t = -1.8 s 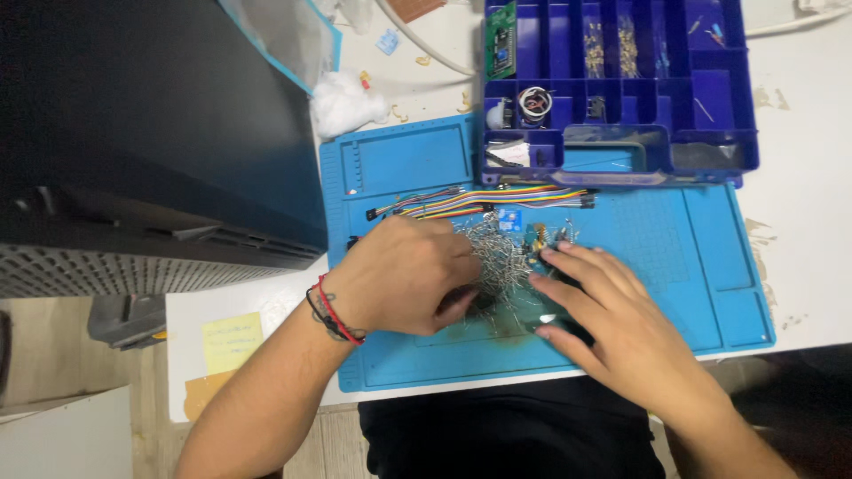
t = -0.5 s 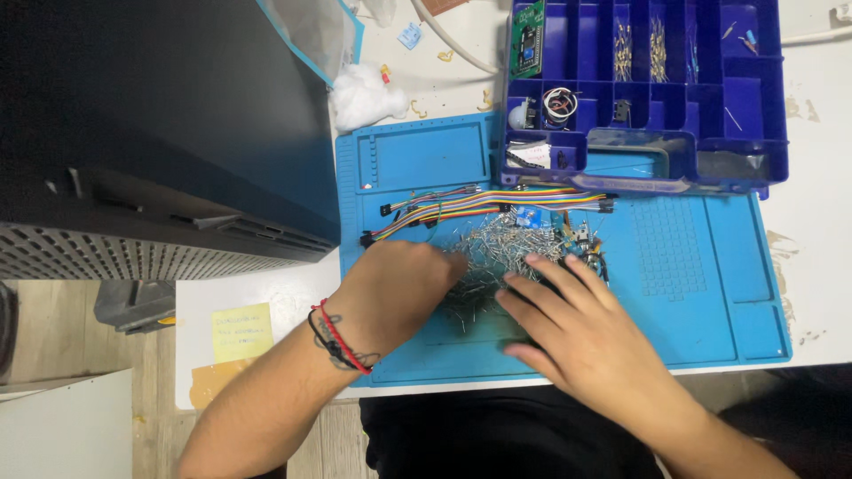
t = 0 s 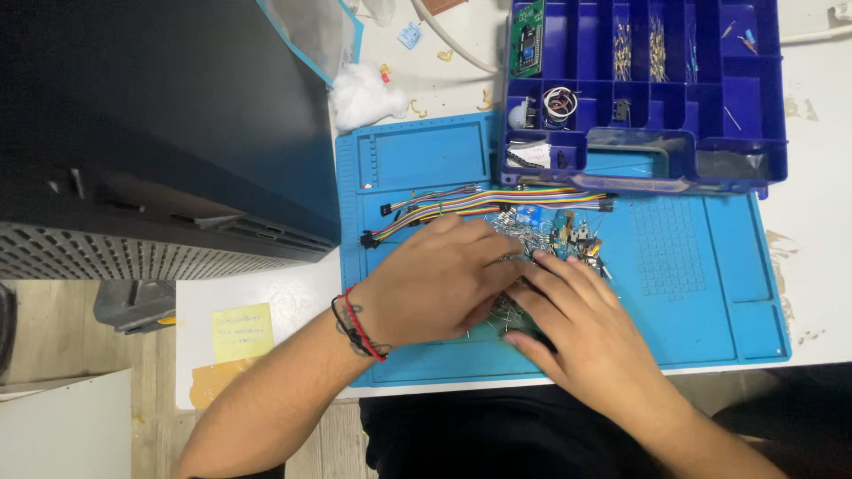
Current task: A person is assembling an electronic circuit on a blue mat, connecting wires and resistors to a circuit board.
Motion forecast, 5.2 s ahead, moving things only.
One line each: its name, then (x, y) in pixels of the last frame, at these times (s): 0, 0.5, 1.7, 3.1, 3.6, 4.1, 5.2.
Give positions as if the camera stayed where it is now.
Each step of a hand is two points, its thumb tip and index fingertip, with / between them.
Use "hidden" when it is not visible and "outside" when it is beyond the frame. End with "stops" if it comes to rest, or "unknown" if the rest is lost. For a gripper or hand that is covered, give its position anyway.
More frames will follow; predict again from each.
pile of loose resistors and components: (526, 253) (523, 261) (527, 258) (519, 261) (519, 261) (520, 269) (520, 269)
left hand: (499, 288)/(524, 268) (472, 239)/(479, 219) (476, 277)/(457, 282) (443, 199)/(439, 189) (441, 205)/(433, 201) (445, 293)/(426, 278) (510, 245)/(509, 240)
right hand: (506, 339)/(510, 291) (478, 380)/(474, 323) (523, 385)/(515, 311) (417, 379)/(412, 291) (429, 353)/(437, 272) (522, 247)/(525, 223) (521, 234)/(523, 234)

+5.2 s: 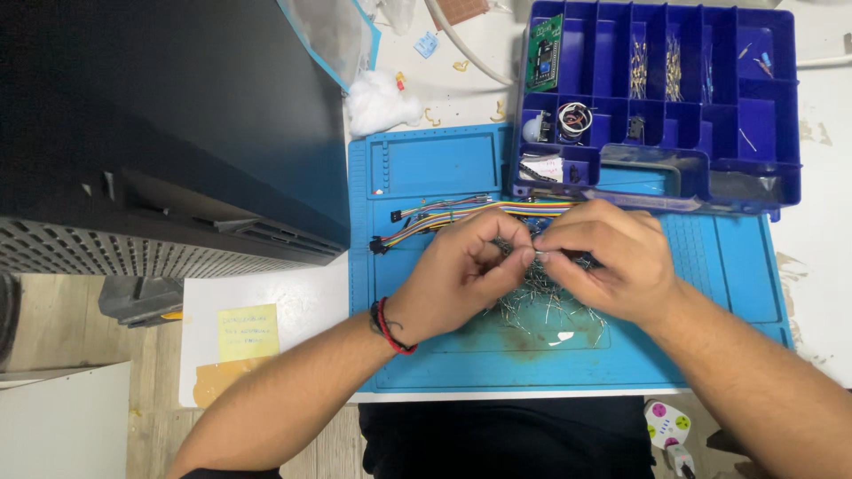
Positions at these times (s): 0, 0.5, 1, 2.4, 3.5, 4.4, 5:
left hand: (523, 256)/(523, 252) (546, 268)/(545, 238) (529, 253)/(541, 248) (523, 246)/(538, 241) (508, 273)/(544, 245) (528, 261)/(523, 266) (529, 258)/(525, 233)
right hand: (536, 247)/(538, 247) (552, 245)/(561, 242) (544, 250)/(549, 251) (542, 241)/(543, 244) (705, 108)/(753, 47) (591, 214)/(601, 209) (551, 253)/(548, 242)

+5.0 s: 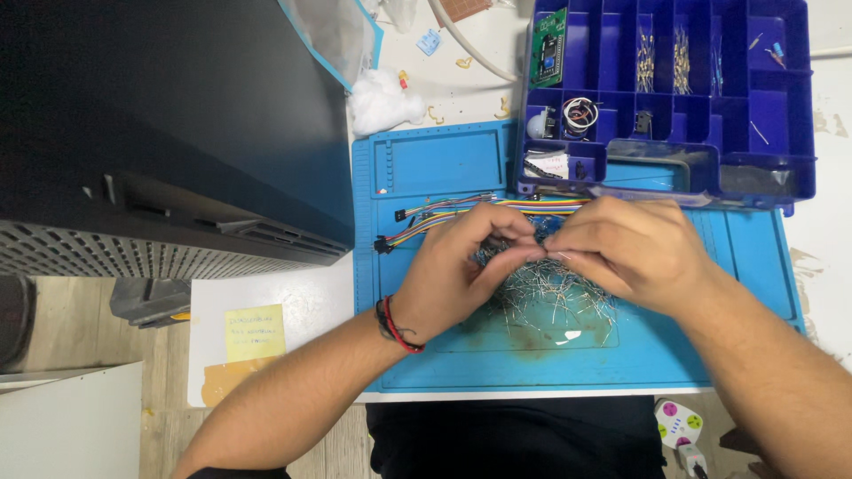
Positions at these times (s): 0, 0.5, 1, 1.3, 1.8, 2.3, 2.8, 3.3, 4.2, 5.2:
left hand: (535, 258)/(530, 233) (541, 262)/(544, 248) (537, 251)/(547, 245) (534, 248)/(541, 243) (534, 249)/(544, 240) (538, 252)/(546, 243) (534, 254)/(540, 243) (534, 252)/(542, 246) (532, 263)/(540, 254) (538, 254)/(545, 244)
right hand: (557, 253)/(554, 242) (557, 252)/(563, 245) (555, 247)/(552, 248) (558, 242)/(556, 248) (554, 245)/(554, 244) (546, 252)/(552, 250) (549, 254)/(556, 251) (548, 259)/(557, 260) (555, 261)/(570, 256) (550, 250)/(551, 245)

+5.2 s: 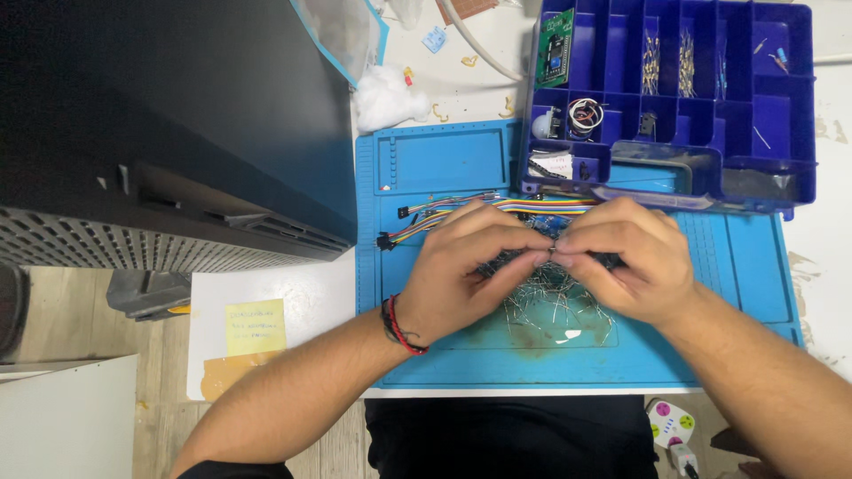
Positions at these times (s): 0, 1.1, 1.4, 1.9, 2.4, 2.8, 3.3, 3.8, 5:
small resistor: (551, 250) (548, 246) (556, 239) (550, 245) (551, 238) (628, 159) (709, 62) hidden hidden
left hand: (543, 253)/(551, 243) (532, 243)/(542, 237) (526, 235)/(537, 234) (528, 237)/(540, 240) (527, 239)/(539, 236) (535, 238)/(532, 208) (545, 249)/(543, 236) (503, 252)/(535, 229) (537, 248)/(536, 251)
right hand: (554, 249)/(555, 244) (555, 243)/(554, 247) (564, 241)/(576, 229) (563, 247)/(561, 243) (565, 236)/(565, 234) (647, 154)/(654, 161) (722, 78)/(727, 78) (680, 122)/(711, 56) (554, 255)/(550, 246)

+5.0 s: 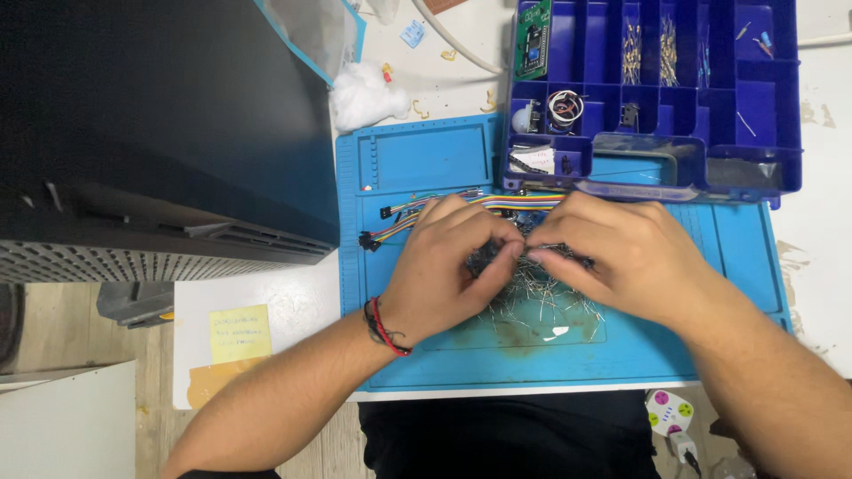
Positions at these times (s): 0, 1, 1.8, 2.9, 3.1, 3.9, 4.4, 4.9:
small resistor: (524, 249) (536, 264) (541, 262) (542, 259) (542, 258) (538, 258) (541, 259) (534, 256)
left hand: (516, 246)/(515, 249) (529, 266)/(537, 236) (523, 268)/(534, 261) (522, 271)/(536, 264) (526, 274)/(538, 264) (520, 271)/(531, 264) (526, 277)/(538, 264) (516, 260)/(526, 259)
right hand: (535, 252)/(531, 243) (539, 273)/(550, 264) (542, 255)/(549, 256) (543, 260)/(552, 259) (544, 253)/(551, 253) (545, 263)/(547, 256) (545, 261)/(550, 256) (537, 262)/(550, 248)

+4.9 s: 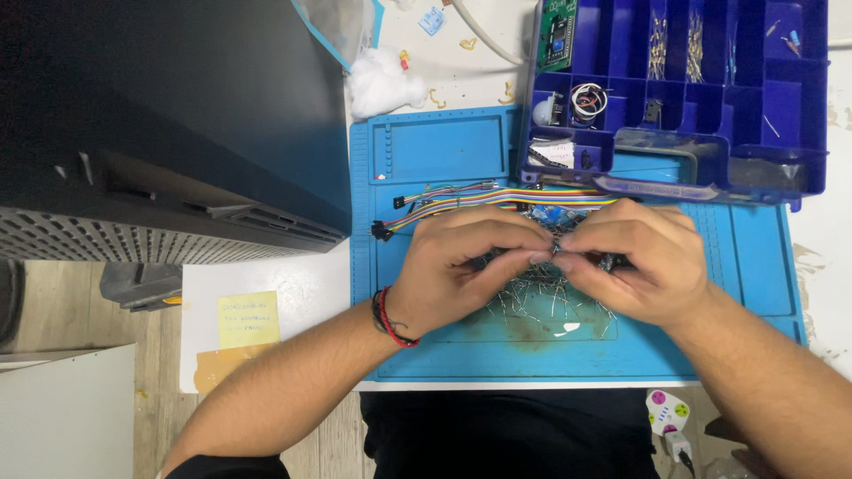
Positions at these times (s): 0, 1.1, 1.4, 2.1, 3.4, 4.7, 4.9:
right hand: (555, 257)/(570, 243) (555, 255)/(561, 247) (559, 252)/(563, 250) (559, 264)/(572, 252) (562, 246)/(574, 247) (568, 233)/(559, 233) (570, 233)/(560, 228)

